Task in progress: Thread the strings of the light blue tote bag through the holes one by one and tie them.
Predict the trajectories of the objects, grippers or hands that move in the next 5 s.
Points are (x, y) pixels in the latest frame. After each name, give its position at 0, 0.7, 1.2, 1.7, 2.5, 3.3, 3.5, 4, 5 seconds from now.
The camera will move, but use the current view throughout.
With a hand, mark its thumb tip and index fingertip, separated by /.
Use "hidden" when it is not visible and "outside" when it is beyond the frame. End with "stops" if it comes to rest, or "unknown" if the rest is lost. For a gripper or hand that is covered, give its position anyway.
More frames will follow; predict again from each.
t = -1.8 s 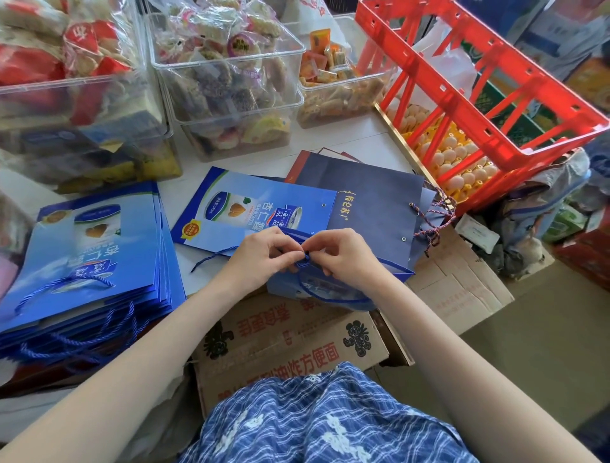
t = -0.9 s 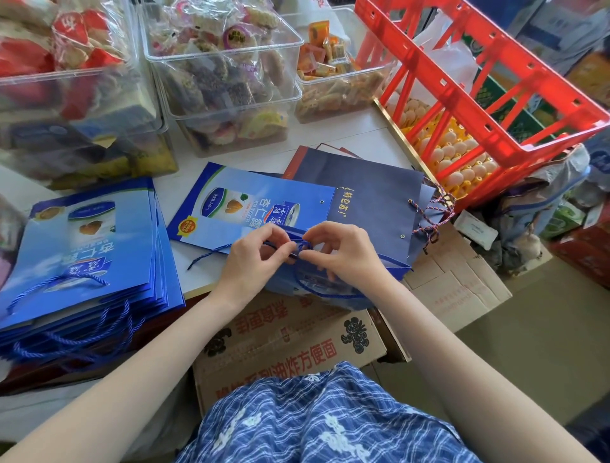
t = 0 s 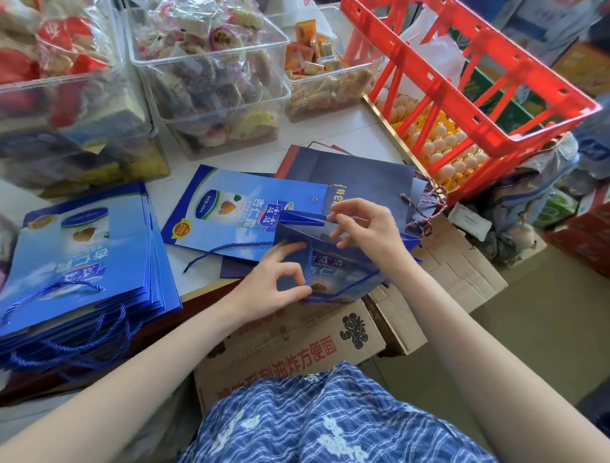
light blue paper tote bag with rope handles: (334, 265) (330, 270) (339, 285) (330, 278) (332, 277) (332, 277) (330, 277) (326, 275) (316, 315)
left hand: (312, 290)/(301, 294) (298, 280)/(276, 283) (340, 274)/(340, 273) (360, 234)/(360, 259) (364, 224)/(362, 219) (358, 242)/(358, 236) (358, 227)/(355, 225) (362, 239)/(364, 237) (344, 285)/(344, 288)
right hand: (337, 216)/(331, 210) (376, 255)/(362, 257) (373, 275)/(368, 276) (375, 228)/(369, 228) (373, 226)/(365, 228) (368, 238)/(363, 234) (368, 239)/(362, 236) (367, 245)/(357, 236) (360, 269)/(352, 238)

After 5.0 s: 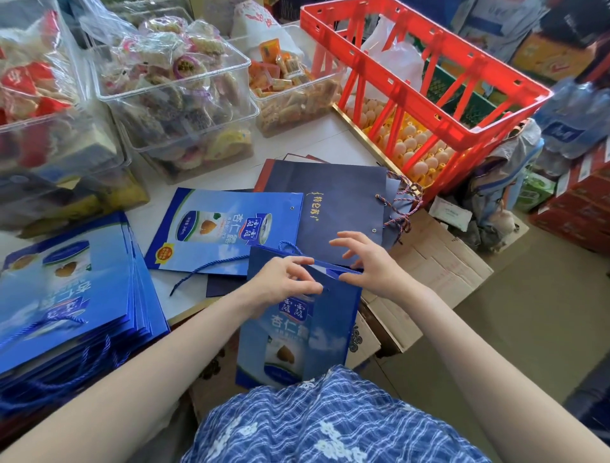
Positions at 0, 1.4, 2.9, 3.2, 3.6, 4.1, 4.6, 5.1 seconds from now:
light blue paper tote bag with rope handles: (297, 323) (283, 322) (186, 310) (55, 333) (35, 310) outside outside (47, 319)
left hand: (322, 290)/(321, 293) (292, 242)/(285, 240) (101, 352)/(113, 352) outside (5, 375)/outside outside outside outside
right hand: (338, 273)/(327, 244) (286, 262)/(285, 236) (207, 248)/(186, 287) (111, 326)/(153, 328) (75, 338)/(110, 296) (30, 320)/(30, 294) (16, 313)/(58, 297) (109, 312)/(133, 279)

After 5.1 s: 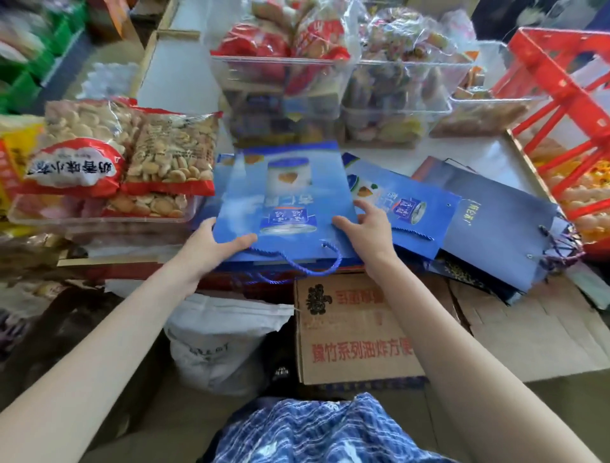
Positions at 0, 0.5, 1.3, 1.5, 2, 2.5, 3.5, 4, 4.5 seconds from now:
light blue paper tote bag with rope handles: (286, 202) (255, 189) (264, 191) (273, 190) stops
light blue paper tote bag with rope handles: (398, 202) (398, 202) (398, 202) (398, 202) (398, 202) (398, 202) (385, 200) (422, 186) (481, 277)
left hand: (262, 234)/(240, 222) (240, 225)/(222, 206) (251, 239)/(232, 216) (242, 239)/(251, 215) (372, 243)/(378, 221) (394, 252)/(391, 231) (377, 237)/(379, 233) (395, 190)/(404, 178) (505, 194)/(487, 182)
right hand: (331, 216)/(345, 201) (275, 220)/(305, 198) (297, 229)/(310, 206) (345, 227)/(354, 209) (419, 264)/(419, 249) (456, 217)/(461, 225) (433, 226)/(438, 234) (467, 187)/(464, 184) (551, 212)/(533, 209)

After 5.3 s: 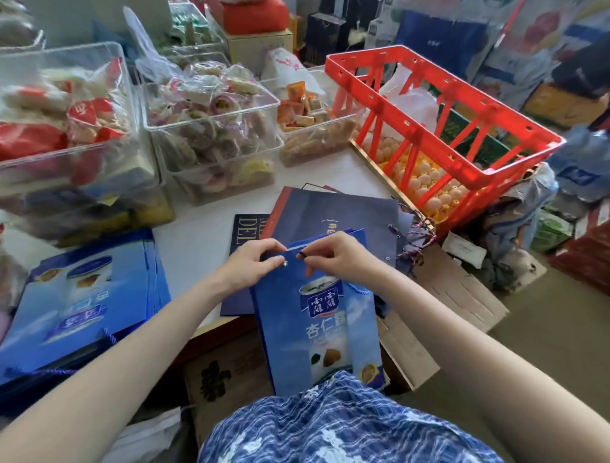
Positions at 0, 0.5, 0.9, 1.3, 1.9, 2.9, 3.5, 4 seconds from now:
light blue paper tote bag with rope handles: (319, 320) (318, 315) (311, 316) (304, 318) (309, 333) (309, 327) (300, 366) (263, 369)
left hand: (285, 257)/(289, 253) (289, 252)/(289, 249) (288, 255)/(289, 251) (282, 264)/(295, 255) (287, 295)/(286, 286) (264, 303)/(277, 288) (312, 298)/(277, 320) (255, 330)/(246, 341)
right hand: (308, 261)/(303, 263) (295, 266)/(297, 279) (294, 270)/(296, 283) (294, 272)/(298, 287) (315, 277)/(313, 279) (319, 269)/(318, 262) (317, 343)/(321, 351) (403, 278)/(400, 282)

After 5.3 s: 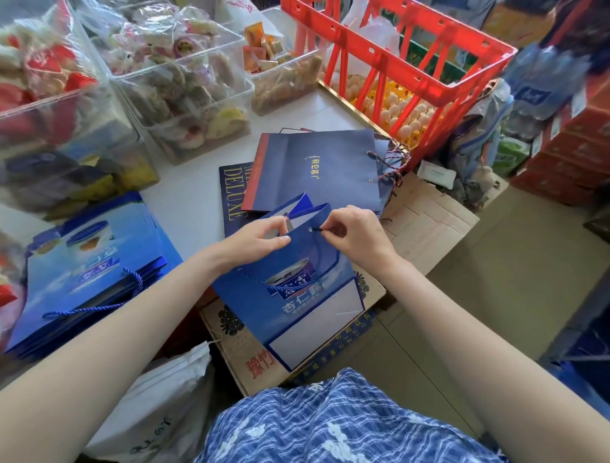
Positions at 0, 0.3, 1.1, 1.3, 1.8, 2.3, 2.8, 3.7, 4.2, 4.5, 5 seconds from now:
light blue paper tote bag with rope handles: (291, 286) (289, 279) (294, 275) (296, 272) (276, 254) (274, 252) (261, 248) (279, 236) (282, 244) (278, 255) (274, 234)
left hand: (290, 235)/(283, 241) (297, 233)/(292, 239) (298, 226)/(290, 232) (298, 227)/(291, 233) (289, 236)/(284, 238) (285, 229)/(285, 229) (279, 228)/(272, 229) (305, 211)/(306, 215) (296, 200)/(305, 211) (293, 197)/(300, 220) (301, 196)/(298, 203)
right hand: (325, 227)/(326, 228) (322, 238)/(329, 237) (323, 223)/(326, 223) (325, 218)/(329, 216) (318, 235)/(321, 235) (312, 227)/(315, 228) (305, 225)/(306, 221) (305, 229)/(314, 220) (296, 209)/(300, 210) (303, 201)/(306, 206) (300, 198)/(294, 192)

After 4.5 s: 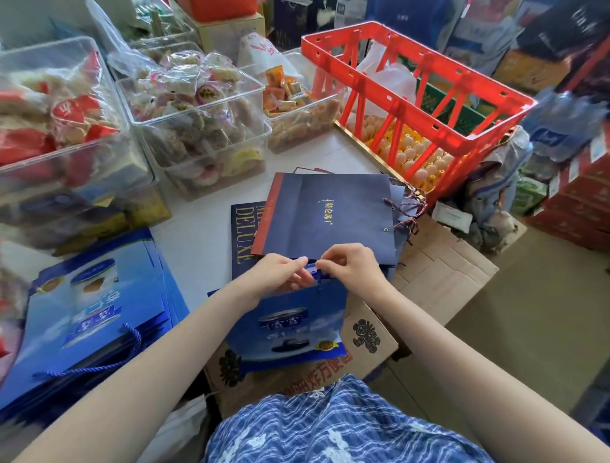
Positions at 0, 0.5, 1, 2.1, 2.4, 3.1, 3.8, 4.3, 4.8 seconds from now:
light blue paper tote bag with rope handles: (286, 320) (284, 298) (288, 302) (286, 303) (287, 302) (285, 301) (283, 295) (283, 293) (290, 321)
left hand: (306, 257)/(312, 282) (313, 256)/(310, 264) (306, 260)/(306, 266) (306, 253)/(296, 242) (299, 252)/(289, 236) (307, 243)/(292, 232) (307, 236)/(299, 229) (292, 251)/(296, 242) (289, 275)/(288, 259)
right hand: (316, 261)/(319, 266) (314, 262)/(307, 256) (317, 253)/(316, 251) (320, 249)/(309, 251) (313, 249)/(306, 250) (311, 252)/(307, 234) (311, 246)/(307, 231) (315, 236)/(307, 229) (321, 264)/(308, 263)

